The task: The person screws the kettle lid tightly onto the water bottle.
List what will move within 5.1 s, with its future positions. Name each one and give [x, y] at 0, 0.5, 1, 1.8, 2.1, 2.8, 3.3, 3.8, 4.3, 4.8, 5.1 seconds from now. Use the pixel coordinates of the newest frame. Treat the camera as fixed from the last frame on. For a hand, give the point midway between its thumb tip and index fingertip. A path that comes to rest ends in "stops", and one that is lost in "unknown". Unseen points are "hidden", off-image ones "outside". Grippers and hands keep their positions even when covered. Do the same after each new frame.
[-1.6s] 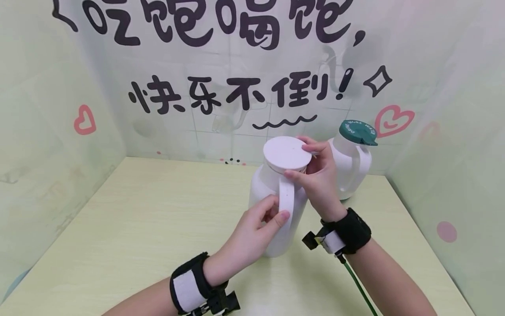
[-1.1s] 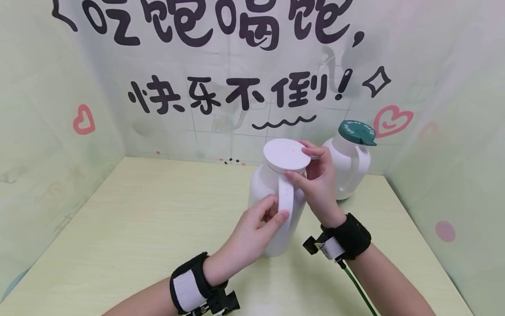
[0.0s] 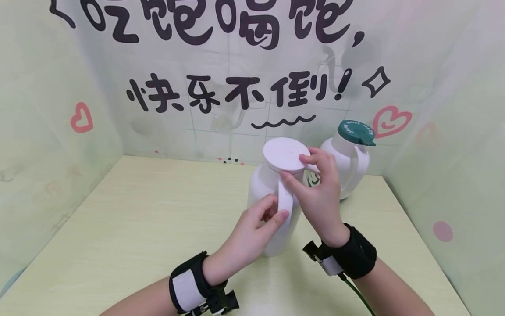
right hand: [285, 168] [286, 163] [280, 154] [275, 156] [273, 156] [273, 157] [274, 146] [279, 154] [277, 160] [272, 157] [271, 155]

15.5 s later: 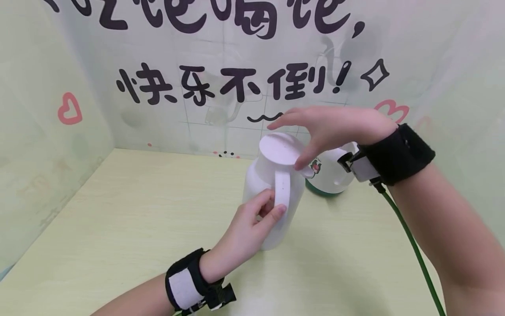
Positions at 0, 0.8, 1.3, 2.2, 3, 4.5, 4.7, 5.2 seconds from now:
right hand: [275, 149] [271, 156] [269, 157] [268, 154] [267, 154] [282, 145] [295, 160] [285, 202]

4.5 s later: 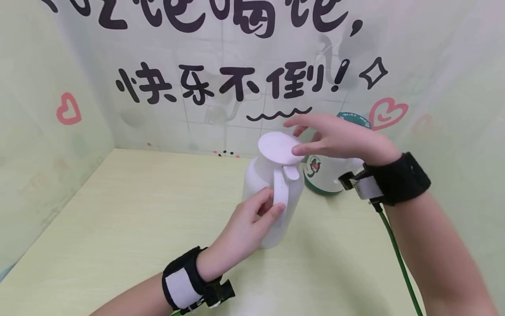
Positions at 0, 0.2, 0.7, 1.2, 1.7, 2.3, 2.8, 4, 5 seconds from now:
white round kettle lid with lever: [281, 148] [282, 148] [282, 148] [282, 148] [282, 148] [282, 148] [282, 149] [361, 135] [402, 151]
tall white kettle with handle: [273, 196] [274, 196] [274, 196] [274, 195] [274, 194] [273, 196] [273, 196] [335, 183] [370, 200]
left hand: [275, 208] [277, 208] [278, 208] [278, 210] [277, 211] [279, 215] [279, 217] [359, 205] [408, 213]
right hand: [280, 143] [294, 158] [284, 200] [279, 208] [286, 195] [283, 198] [284, 198] [345, 190] [382, 200]

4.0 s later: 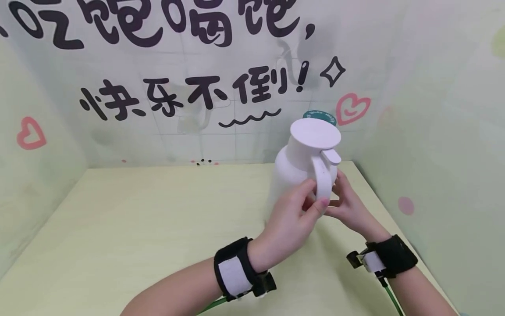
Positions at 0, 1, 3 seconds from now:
white round kettle lid with lever: [315, 134] [357, 146] hidden
tall white kettle with handle: [300, 182] [336, 194] hidden
left hand: [317, 201] [366, 204] unknown
right hand: [313, 187] [350, 192] unknown

